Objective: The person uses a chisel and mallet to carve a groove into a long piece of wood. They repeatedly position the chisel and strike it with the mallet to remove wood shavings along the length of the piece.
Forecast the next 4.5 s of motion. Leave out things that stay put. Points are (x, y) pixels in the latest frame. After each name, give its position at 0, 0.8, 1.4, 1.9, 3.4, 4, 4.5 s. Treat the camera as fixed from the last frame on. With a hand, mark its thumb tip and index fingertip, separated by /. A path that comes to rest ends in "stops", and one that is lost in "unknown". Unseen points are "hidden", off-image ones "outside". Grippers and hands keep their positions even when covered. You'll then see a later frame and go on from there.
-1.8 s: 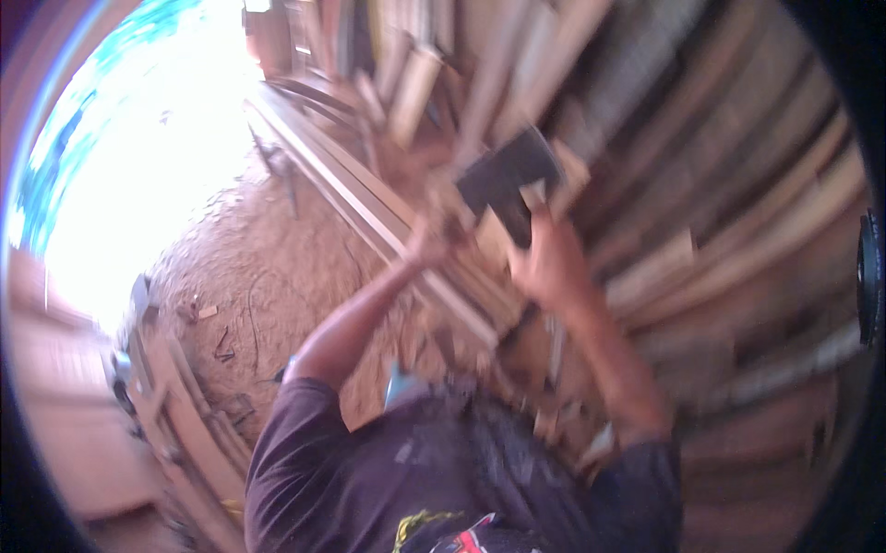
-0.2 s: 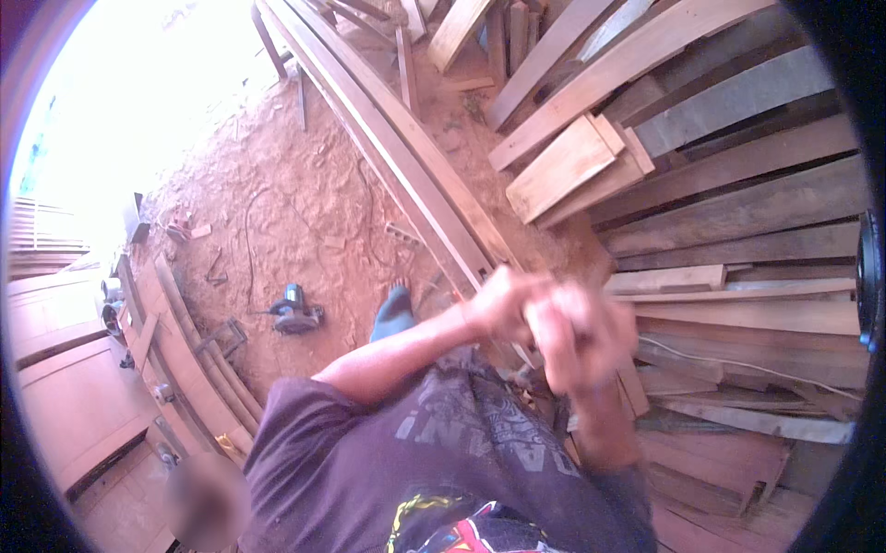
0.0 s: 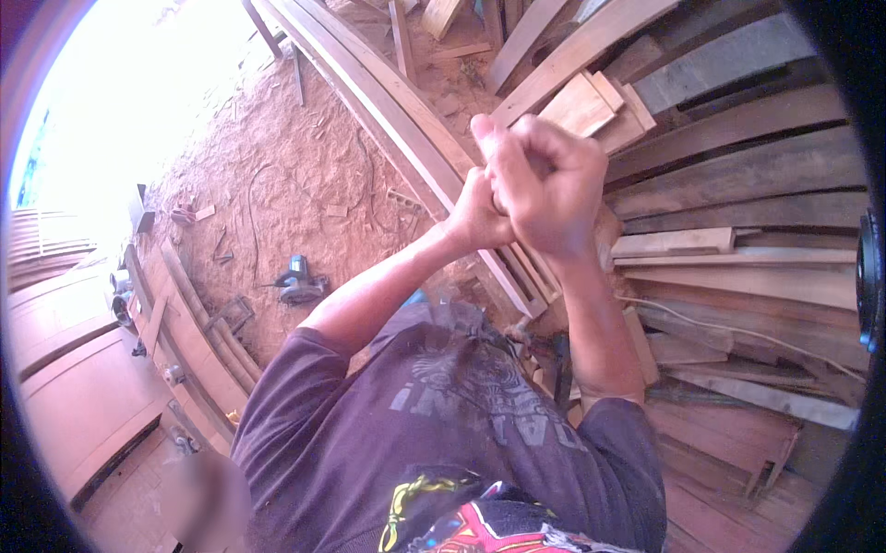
long chisel with wooden handle: (498, 200) (539, 262) (509, 177) (501, 178) hidden (531, 203) (599, 348)
left hand: (529, 214)/(521, 203) (554, 263)/(548, 241) (530, 174)/(528, 168) (538, 165)/(528, 163) (489, 154)/(483, 141) (567, 224)/(566, 206) (601, 376)/(625, 358)
right hand: (489, 133)/(503, 172) (554, 258)/(561, 281) (493, 76)/(501, 117) (500, 74)/(495, 105) (382, 45)/(391, 63) (490, 109)/(499, 139) (656, 458)/(657, 424)

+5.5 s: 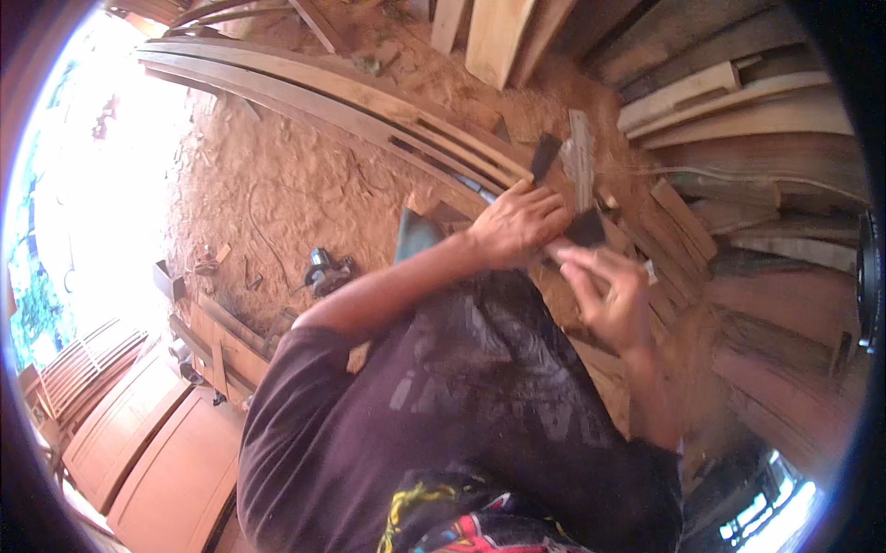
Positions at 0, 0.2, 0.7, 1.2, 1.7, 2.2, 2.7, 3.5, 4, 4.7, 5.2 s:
long chisel with wooden handle: (540, 238) (546, 224) (523, 224) (561, 239) (543, 223) (500, 204) (535, 226) (528, 224) (565, 245) (534, 227) (539, 239)
dark metal-headed mallet (hatchet): (587, 232) (587, 232) (587, 232) (587, 232) (587, 232) (587, 232) (587, 232) (587, 232) (587, 232) (587, 232) (618, 271)
left hand: (549, 244)/(556, 223) (529, 233)/(546, 202) (404, 173)/(389, 141) (368, 131)/(359, 115) (381, 100)/(368, 77) (376, 106)/(367, 85) (376, 98)/(367, 80) (372, 105)/(366, 85) (370, 99)/(362, 79) (551, 263)/(572, 232) (557, 256)/(567, 236)
right hand: (574, 264)/(570, 256) (577, 247)/(573, 237) (548, 274)/(558, 235) (622, 303)/(623, 257) (589, 256)/(593, 233) (533, 254)/(547, 224) (573, 275)/(577, 234) (572, 277)/(576, 234) (585, 280)/(590, 241) (622, 280)/(633, 274) (564, 309)/(572, 312)

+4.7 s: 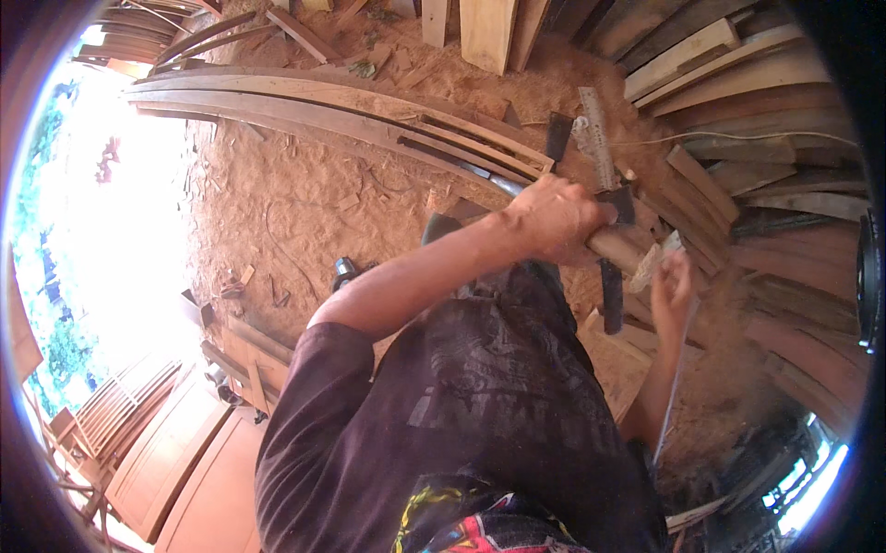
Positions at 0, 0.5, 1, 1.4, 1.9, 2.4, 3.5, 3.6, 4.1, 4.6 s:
long chisel with wooden handle: (561, 214) (568, 226) (575, 228) (563, 223) (562, 213) (556, 210) (557, 233) (546, 225) (508, 184) (465, 174)
dark metal-headed mallet (hatchet): (613, 221) (649, 250) (682, 307) (672, 291) (670, 274) (656, 265) (594, 217) stops
left hand: (582, 250)/(600, 215) (588, 242)/(595, 221) (583, 236)/(590, 219) (571, 230)/(581, 215) (566, 230)/(579, 213) (556, 232)/(578, 211) (562, 246)/(583, 226) (507, 183)/(516, 155) (376, 100)/(357, 70) (368, 96)/(351, 73)
right hand: (654, 259)/(664, 252) (598, 294)/(606, 296) (622, 332)/(631, 334) (607, 318)/(621, 311) (608, 319)/(618, 314) (600, 303)/(611, 292) (651, 234)/(614, 266) (674, 238)/(626, 268) (602, 189)/(587, 198) (667, 258)/(598, 218)

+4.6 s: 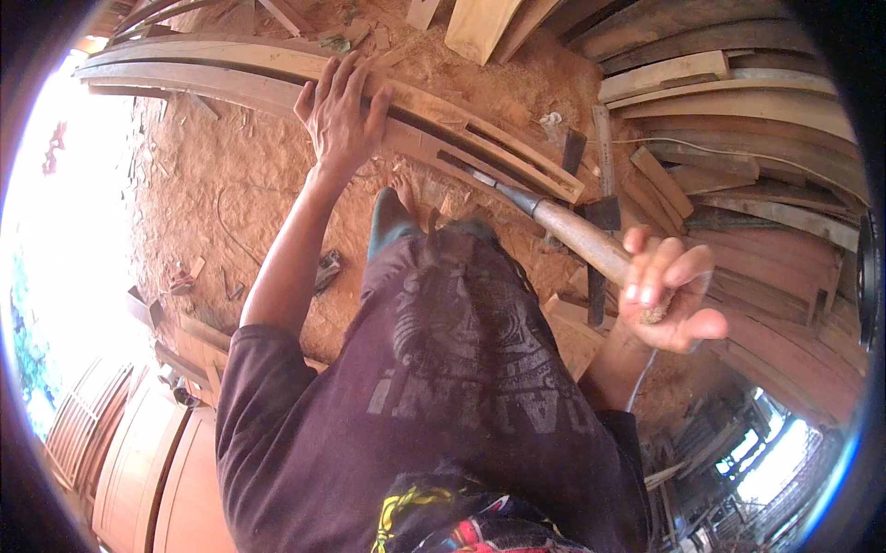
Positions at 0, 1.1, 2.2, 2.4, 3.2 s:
long chisel with wooden handle: (556, 220) (527, 180) (454, 126) (454, 167) (424, 150)
left hand: (386, 88)/(366, 58) (551, 179)/(539, 151) (512, 118)/(510, 94) (510, 140)/(500, 113) (478, 104)/(476, 102)
right hand: (720, 324)/(674, 284) (691, 152)/(646, 190) outside/(326, 27) (471, 94)/(442, 106) (398, 66)/(396, 110)

